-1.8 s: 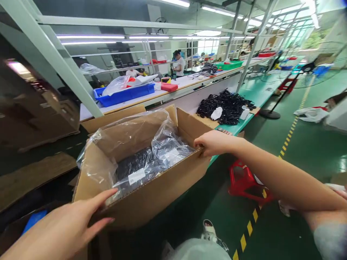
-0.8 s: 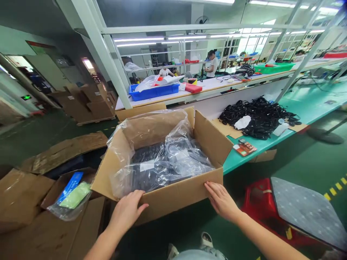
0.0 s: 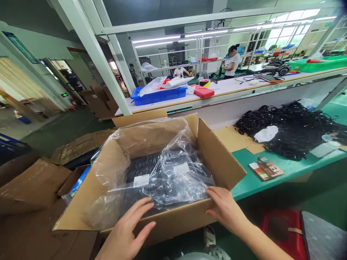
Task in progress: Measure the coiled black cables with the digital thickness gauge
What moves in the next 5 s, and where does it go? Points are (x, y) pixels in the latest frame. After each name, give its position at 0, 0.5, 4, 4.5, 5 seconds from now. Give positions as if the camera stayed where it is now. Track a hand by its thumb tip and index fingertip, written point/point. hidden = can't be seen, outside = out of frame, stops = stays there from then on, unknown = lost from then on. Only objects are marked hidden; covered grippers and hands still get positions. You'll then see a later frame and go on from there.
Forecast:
open cardboard box: (155, 181) (155, 193) stops
clear bag of coiled black cables: (182, 176) (182, 176) (162, 158) (273, 212) (310, 184)
left hand: (151, 218)/(154, 202) (242, 181)/(243, 172) (149, 152)/(156, 152) (269, 239)/(277, 193) (290, 179)/(283, 181)
right hand: (210, 209)/(206, 192) (252, 202)/(240, 179) (181, 143)/(180, 145) unknown

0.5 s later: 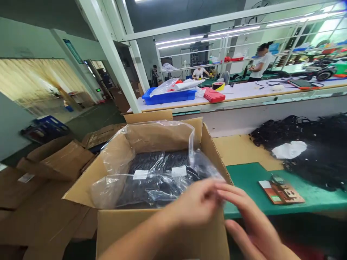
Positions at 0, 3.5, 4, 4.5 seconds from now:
clear bag of coiled black cables: (180, 177) (152, 159) (217, 241) (325, 222)
left hand: (224, 199)/(231, 189) (143, 151)/(150, 152) outside/(233, 221) (299, 210)/(291, 210)
right hand: (229, 224)/(220, 196) (172, 148)/(173, 150) unknown

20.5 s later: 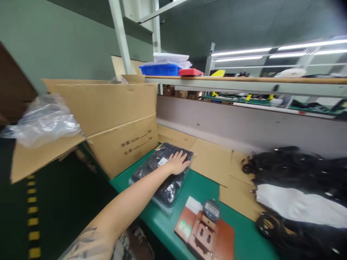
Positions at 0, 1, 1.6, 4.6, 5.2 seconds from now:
left hand: (185, 160)/(182, 153) (130, 185)/(129, 182) (126, 191)/(129, 184) unknown
right hand: (185, 253)/(186, 246) outside (147, 211)/(146, 202) (139, 196)/(144, 193) (139, 192)/(143, 190)

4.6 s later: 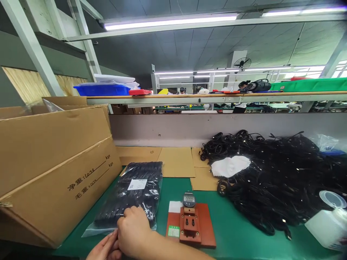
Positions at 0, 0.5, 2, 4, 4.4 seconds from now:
right hand: (116, 237)/(122, 229) (115, 233)/(120, 227) (122, 232)/(121, 239) unknown

